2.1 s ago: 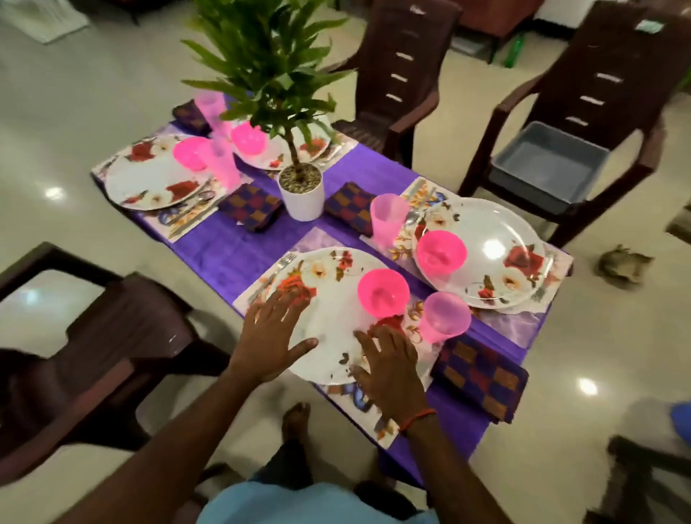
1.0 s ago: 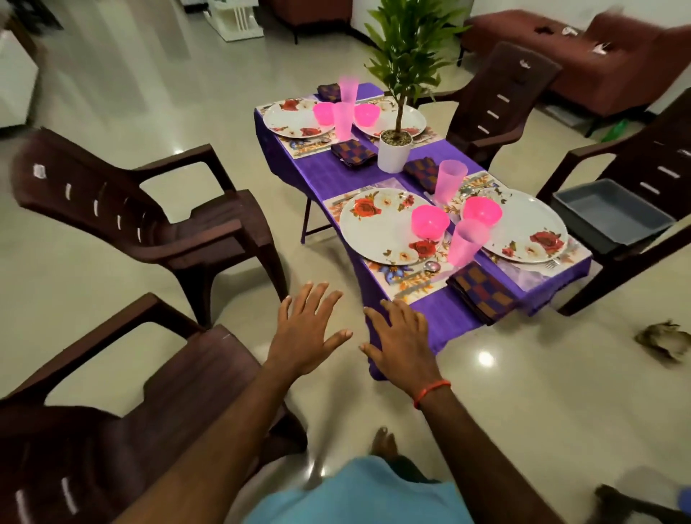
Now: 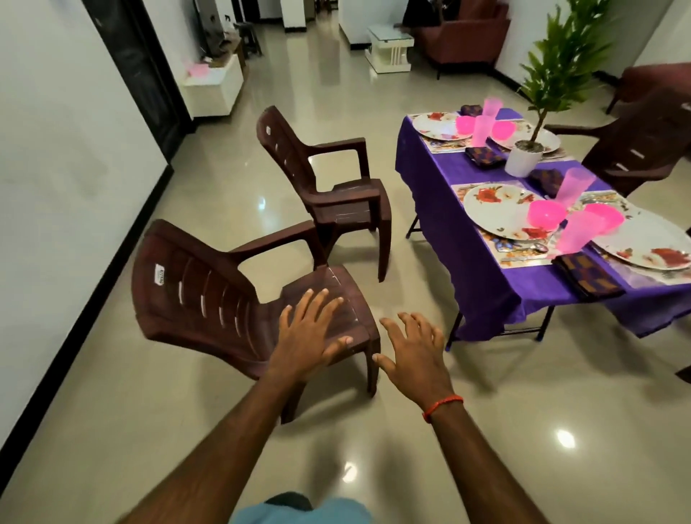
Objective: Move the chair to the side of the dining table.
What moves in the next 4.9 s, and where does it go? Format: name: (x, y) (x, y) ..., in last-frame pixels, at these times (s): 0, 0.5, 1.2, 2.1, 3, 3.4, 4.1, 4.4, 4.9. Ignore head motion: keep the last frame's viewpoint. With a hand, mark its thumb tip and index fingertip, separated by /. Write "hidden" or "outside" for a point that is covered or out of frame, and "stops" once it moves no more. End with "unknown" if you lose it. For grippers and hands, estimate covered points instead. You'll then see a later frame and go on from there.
brown plastic armchair: (265, 313) (265, 313) (265, 313) (265, 313) (304, 302) (340, 295) (358, 300) (362, 303) (369, 302)
left hand: (350, 335)/(339, 297) (203, 317)/(204, 282) (147, 277)/(167, 252) (117, 271)/(164, 250) (192, 240)/(204, 245) (229, 228)/(236, 230) (254, 221)/(260, 222) (258, 216)/(265, 221) (249, 221)/(274, 216)
right hand: (374, 353)/(384, 318) (237, 329)/(251, 295) (167, 281)/(186, 258) (115, 275)/(163, 281) (190, 297)/(189, 290) (236, 277)/(234, 268) (253, 263)/(252, 256) (254, 259)/(252, 257) (244, 241)/(264, 242)

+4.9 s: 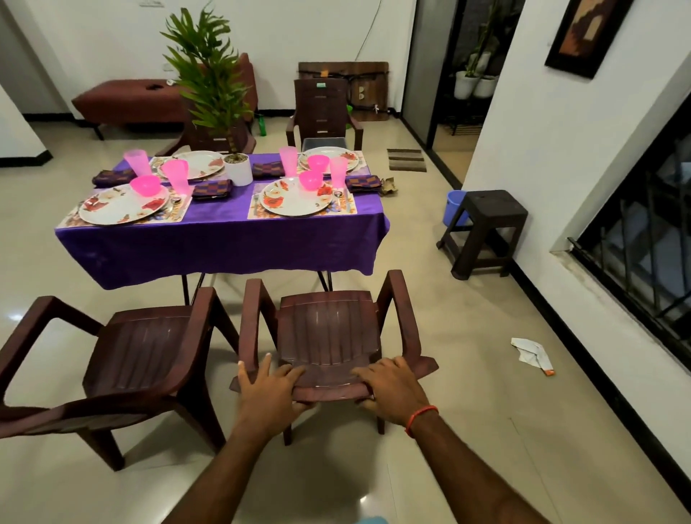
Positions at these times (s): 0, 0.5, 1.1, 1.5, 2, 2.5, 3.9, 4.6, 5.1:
brown plastic armchair: (329, 340) (313, 341) stops
left hand: (314, 400)/(304, 365) (363, 355)/(353, 314) (474, 309)/(458, 272) (496, 277)/(469, 253) (483, 233)/(469, 214) (478, 192)/(467, 177) (416, 127)/(405, 121) (386, 111)/(372, 111) (359, 111)/(346, 109)
right hand: (355, 401)/(355, 372) (382, 346)/(388, 313) (482, 318)/(484, 293) (489, 292)/(491, 271) (486, 239)/(487, 221) (482, 196)/(482, 181) (422, 128)/(420, 121) (389, 114)/(383, 108) (362, 109)/(354, 104)

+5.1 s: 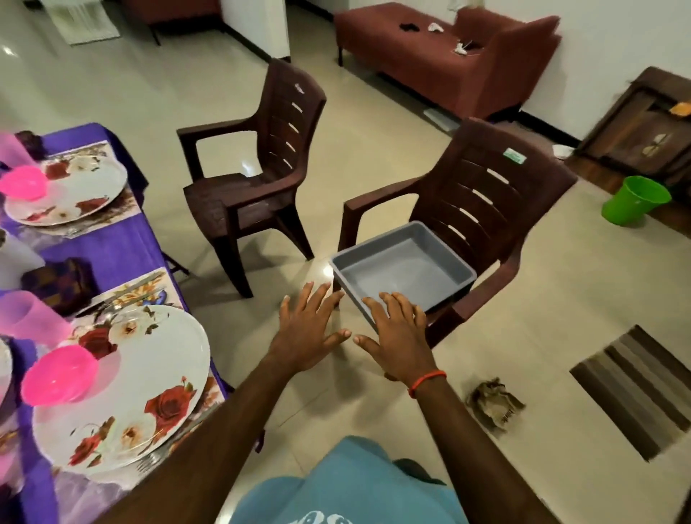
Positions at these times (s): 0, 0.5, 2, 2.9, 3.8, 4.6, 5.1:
metal fork: (167, 448) (167, 448) (167, 448) (161, 450) (165, 460) stops
metal spoon: (124, 306) (124, 306) (124, 306) (117, 313) (115, 317) (105, 315) (119, 311)
left hand: (349, 329)/(338, 290) (313, 281)/(286, 260) (172, 358)/(144, 380) (191, 403)/(192, 405) (181, 436)/(180, 438) (176, 441)/(167, 448) (180, 442)/(168, 454)
right hand: (354, 334)/(367, 297) (319, 280)/(314, 248) (152, 326)/(124, 318) (169, 315)/(150, 320) (136, 303)/(119, 312) (123, 302)/(115, 308) (127, 295)/(127, 297)

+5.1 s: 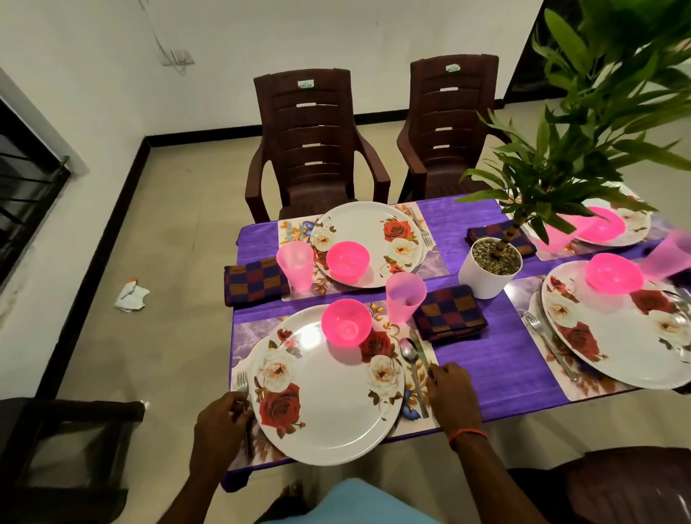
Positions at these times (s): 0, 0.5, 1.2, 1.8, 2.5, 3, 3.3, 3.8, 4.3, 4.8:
left hand: (248, 412)/(245, 399) (249, 410)/(247, 400) (257, 393)/(256, 404) (261, 391)/(249, 379) (270, 388)/(274, 363) (245, 434)/(257, 399) (211, 498)/(232, 452) outside outside outside
right hand: (430, 377)/(430, 376) (429, 376)/(432, 378) (401, 402)/(409, 372) (405, 393)/(409, 372) (364, 402)/(382, 385) (312, 488)/(338, 464) outside outside outside unknown

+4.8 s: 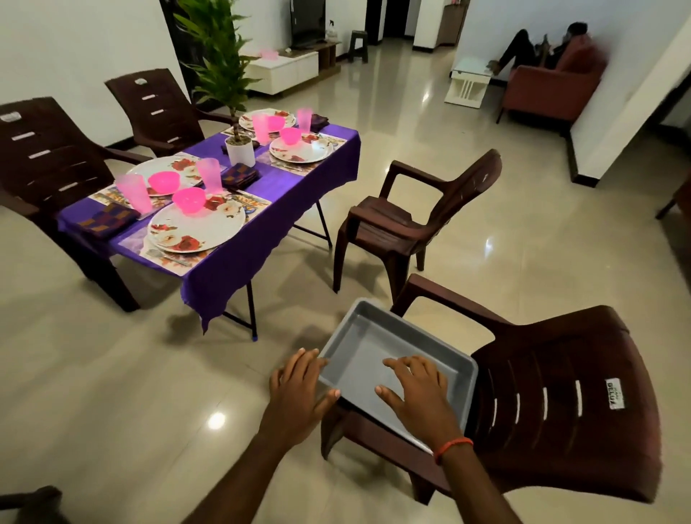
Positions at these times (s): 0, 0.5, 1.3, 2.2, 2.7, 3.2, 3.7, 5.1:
brown plastic armchair: (518, 405) (518, 405) (518, 405) (518, 405) (499, 382) (437, 340) (391, 311) (307, 331)
gray plastic tray: (397, 367) (397, 367) (397, 367) (397, 367) (395, 373) (354, 340) (322, 317) (309, 308)
left hand: (337, 389)/(325, 363) (416, 411)/(392, 386) (602, 492)/(541, 460) (670, 416)/(600, 409) (621, 464)/(599, 431) (524, 407)/(512, 379) (447, 352)/(442, 333) (502, 361)/(472, 374)
right hand: (378, 386)/(383, 360) (438, 389)/(433, 362) (599, 445)/(573, 404) (670, 389)/(600, 360) (598, 363)/(598, 365) (514, 326)/(515, 324) (459, 296)/(457, 293) (497, 340)/(470, 331)

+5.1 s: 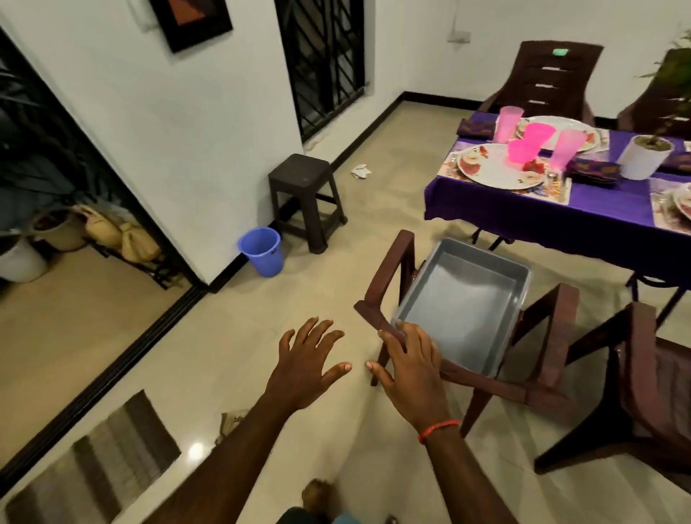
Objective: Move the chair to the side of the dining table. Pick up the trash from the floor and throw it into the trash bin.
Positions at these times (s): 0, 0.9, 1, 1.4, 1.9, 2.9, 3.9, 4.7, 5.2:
crumpled brown paper bag: (230, 423) (230, 423) (230, 423) (230, 423) (230, 423) (237, 430) (202, 356) (186, 261) (214, 200)
left hand: (347, 362)/(339, 335) (187, 387)/(197, 362) (181, 391)/(187, 369) (163, 397)/(173, 386) (188, 389)/(192, 390) (232, 426)/(224, 422) (195, 353)/(190, 343) (180, 248)/(187, 247) (214, 191)/(221, 194)
right hand: (369, 361)/(380, 335) (213, 390)/(223, 361) (198, 392)/(208, 363) (171, 393)/(186, 374) (200, 388)/(210, 384) (239, 431)/(253, 415) (206, 353)/(213, 341) (184, 263)/(205, 242) (209, 204)/(229, 184)

